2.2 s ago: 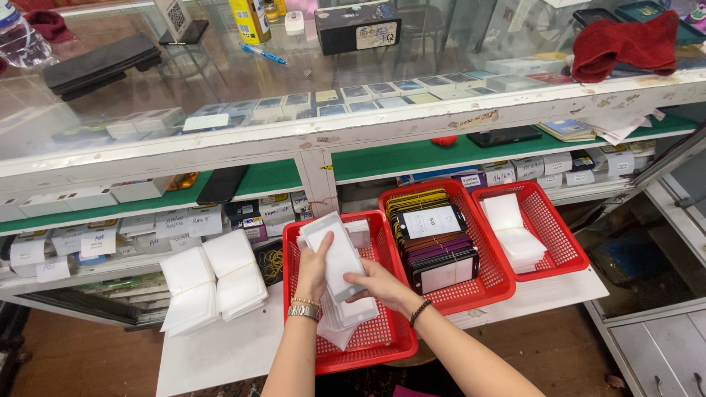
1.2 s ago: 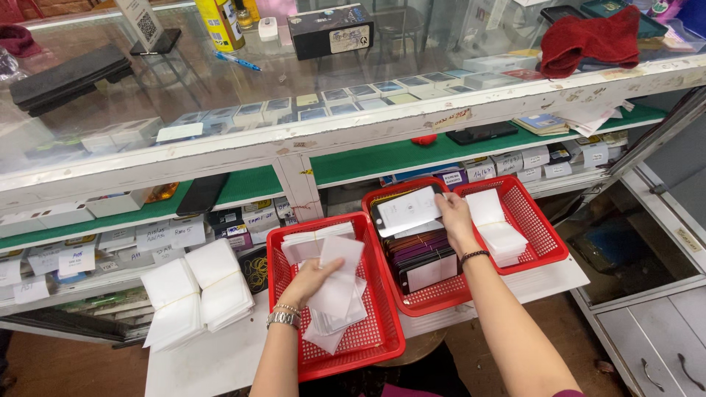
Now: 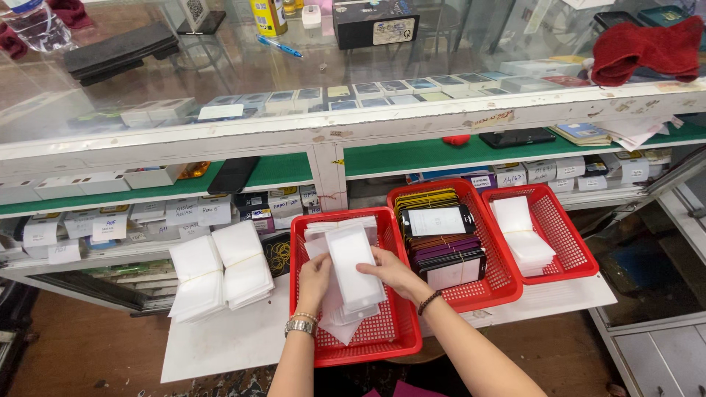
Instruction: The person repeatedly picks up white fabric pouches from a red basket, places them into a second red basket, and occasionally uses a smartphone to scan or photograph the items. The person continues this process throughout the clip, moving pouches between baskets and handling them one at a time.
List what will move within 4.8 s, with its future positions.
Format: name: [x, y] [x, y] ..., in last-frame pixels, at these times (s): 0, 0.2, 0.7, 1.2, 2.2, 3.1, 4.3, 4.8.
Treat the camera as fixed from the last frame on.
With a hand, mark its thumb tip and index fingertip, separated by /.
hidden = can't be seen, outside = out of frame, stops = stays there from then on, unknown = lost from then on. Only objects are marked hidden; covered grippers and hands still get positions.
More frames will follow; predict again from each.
black-framed phone screen glass: [354, 268] [354, 267] [358, 256] [396, 234] [435, 218] stops
black-framed phone screen glass: hidden hidden hidden hidden [348, 281] [349, 280] [339, 260] [344, 254]
white pouches: [321, 265] [336, 268] [345, 269] [355, 288] [306, 269] [303, 272] [329, 268] [340, 265]
left hand: [326, 260]/[334, 252] [336, 236]/[348, 242] [355, 240]/[360, 250] [374, 259]/[369, 271] [304, 254]/[310, 247] [296, 257]/[303, 250] [328, 237]/[330, 237] [348, 245]/[349, 249]
right hand: [358, 268]/[356, 259] [357, 266]/[354, 257] [368, 261]/[369, 257] [420, 197]/[418, 201] [349, 295]/[369, 266] [356, 263]/[364, 253] [352, 250]/[353, 251] [365, 237]/[366, 225]

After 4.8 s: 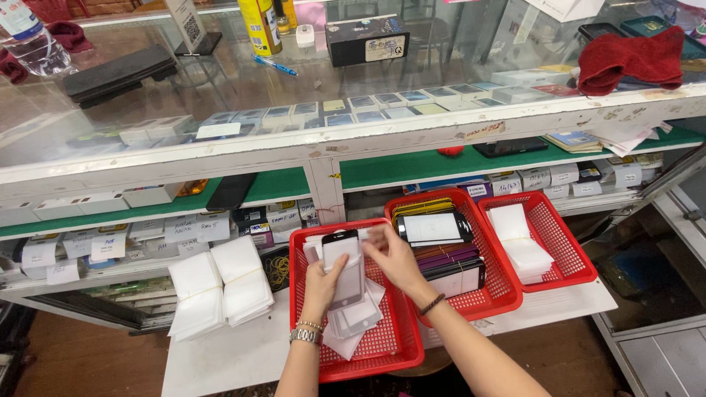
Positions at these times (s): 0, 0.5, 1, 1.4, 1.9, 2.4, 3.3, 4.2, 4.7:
black-framed phone screen glass: [343, 267] [428, 216] [436, 225] [436, 225] [436, 225] [436, 225] hidden hidden hidden
black-framed phone screen glass: hidden hidden hidden [345, 293] [344, 244] [338, 230] [436, 208] [432, 235] [432, 235]
white pouches: [340, 278] [344, 286] [315, 276] [307, 286] [319, 262] [343, 243] [347, 276] [311, 267] [300, 280]
left hand: [347, 257]/[349, 261] [350, 260]/[349, 267] [306, 259]/[264, 232] [292, 269]/[277, 236] [309, 238]/[317, 238] [337, 220]/[340, 226] [353, 251]/[354, 257] [299, 250]/[298, 240] [287, 264]/[289, 255]
right hand: [363, 249]/[365, 237] [454, 204]/[452, 202] [409, 221]/[414, 210] [341, 304]/[360, 265] [349, 242]/[347, 237] [356, 248]/[350, 244] [467, 195]/[469, 189] [348, 268]/[357, 257] [349, 281]/[359, 270]

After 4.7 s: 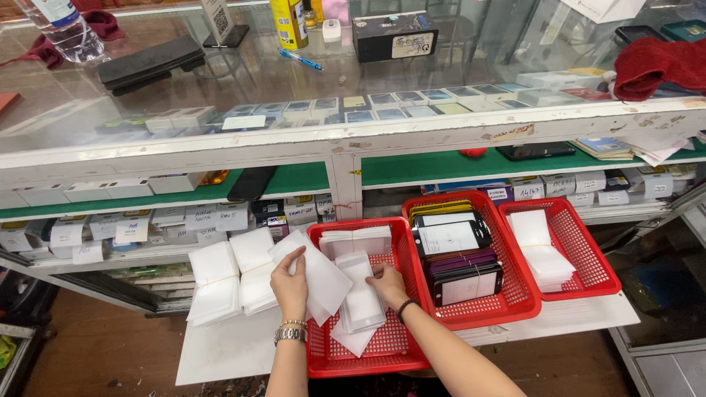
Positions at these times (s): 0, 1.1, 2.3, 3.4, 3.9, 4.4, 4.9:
black-framed phone screen glass: [360, 289] [360, 247] [393, 260] [446, 231] [452, 227] stops
black-framed phone screen glass: hidden hidden hidden hidden [352, 291] [358, 255] [367, 248]
white pouches: [313, 273] [355, 252] [374, 286] [325, 265] [309, 269] [331, 261] [362, 251]
left hand: [301, 257]/[303, 249] [355, 228]/[357, 231] [390, 264]/[382, 272] [313, 253]/[286, 221] [297, 258]/[304, 249] [329, 243]/[332, 246] [368, 241]/[370, 243]
right hand: [361, 278]/[371, 267] [371, 264]/[365, 256] [410, 233]/[410, 232] [438, 216]/[445, 205] [349, 296]/[367, 263] [370, 253]/[371, 248] [377, 259]/[374, 253]

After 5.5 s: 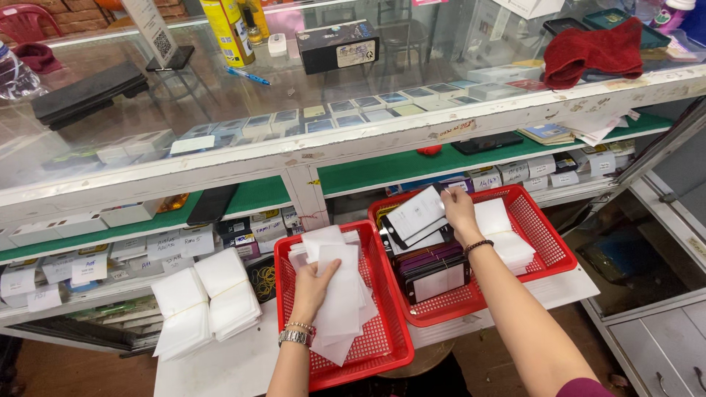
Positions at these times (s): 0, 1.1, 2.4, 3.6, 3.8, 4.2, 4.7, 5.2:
black-framed phone screen glass: hidden [334, 303] [340, 283] [337, 242] [352, 260] [383, 242] [414, 215] [414, 215]
white pouches: [336, 287] [278, 287] [269, 295] [326, 245] [345, 260] [361, 281] [336, 262] [324, 266]
left hand: [339, 262]/[339, 269] [281, 269]/[271, 256] [279, 276]/[282, 267] [338, 237]/[344, 237] [355, 252]/[353, 255] [372, 261]/[364, 273] [329, 247]/[333, 251] [315, 246]/[315, 248]
right hand: [441, 189]/[441, 189] [333, 288]/[337, 294] [339, 278]/[341, 266] [350, 261]/[343, 249] [365, 234]/[366, 222] [403, 212]/[400, 215] [427, 206]/[437, 196] [352, 256]/[355, 252]

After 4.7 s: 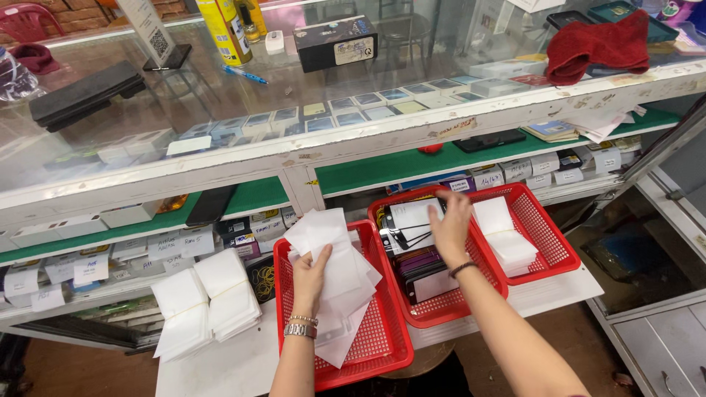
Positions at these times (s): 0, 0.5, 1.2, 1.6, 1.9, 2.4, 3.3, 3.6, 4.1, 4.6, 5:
black-framed phone screen glass: hidden hidden hidden [325, 287] [326, 285] [327, 283] [318, 275] [322, 278] [324, 254] [347, 277] [410, 209]
white pouches: [333, 265] [317, 271] [325, 261] [364, 265] [361, 288] [361, 292] [351, 319] stops
white pouch: hidden hidden hidden [325, 287] [326, 285] [327, 283] [318, 275] [322, 278] [324, 254] [346, 281] [341, 294]
left hand: [329, 247]/[334, 250] [315, 246]/[316, 247] [331, 251]/[331, 242] [348, 294]/[307, 282] [350, 300]/[302, 274] [347, 299]/[307, 274] [319, 265]/[301, 251] [325, 270]/[311, 274] [313, 236]/[320, 237] [352, 262]/[353, 269] [346, 282]/[345, 286]
right hand: [428, 204]/[439, 195] [352, 255]/[355, 251] [343, 252]/[344, 231] [376, 255]/[386, 240] [372, 277]/[382, 262] [370, 278]/[377, 256] [348, 270]/[356, 260] [353, 270]/[356, 265] [339, 270]/[331, 266] [357, 241]/[356, 237] [437, 189]/[434, 189]

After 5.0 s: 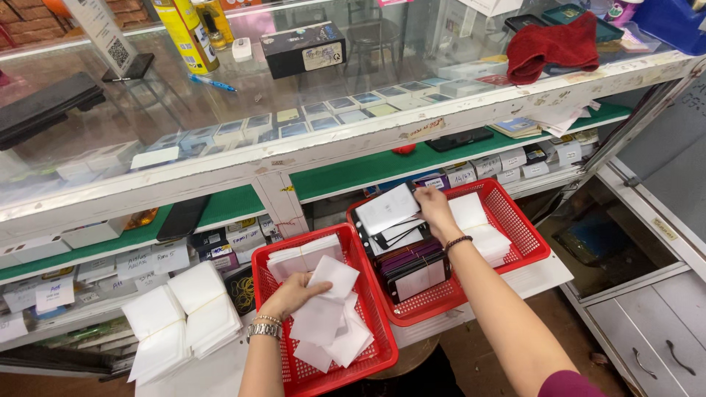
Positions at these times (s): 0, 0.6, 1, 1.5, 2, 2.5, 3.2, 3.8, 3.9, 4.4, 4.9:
black-framed phone screen glass: [331, 309] [331, 309] [331, 299] [340, 260] [331, 257] [343, 279] [394, 216] [392, 212] stops
white pouch: [324, 300] [307, 314] [318, 313] [323, 314] hidden hidden hidden hidden hidden hidden hidden
white pouch: [331, 309] [331, 309] [331, 299] [340, 260] [334, 263] [342, 283] [321, 318] [309, 308] stops
left hand: [329, 287]/[329, 291] [303, 297]/[290, 296] [308, 298]/[296, 295] [312, 270]/[289, 261] [326, 241]/[333, 242] [350, 266]/[347, 278] [319, 285]/[304, 271] [384, 258]/[380, 218] [380, 258]/[380, 220] [373, 246]/[379, 219] [371, 244]/[375, 222]
right hand: [413, 189]/[411, 189] [342, 268]/[348, 262] [330, 295]/[340, 284] [348, 248]/[348, 246] [341, 273]/[334, 263] [354, 236]/[353, 238] [411, 203]/[421, 182] [421, 237]/[413, 241] [419, 234]/[411, 239] [403, 226]/[398, 230] [392, 212]/[396, 214]

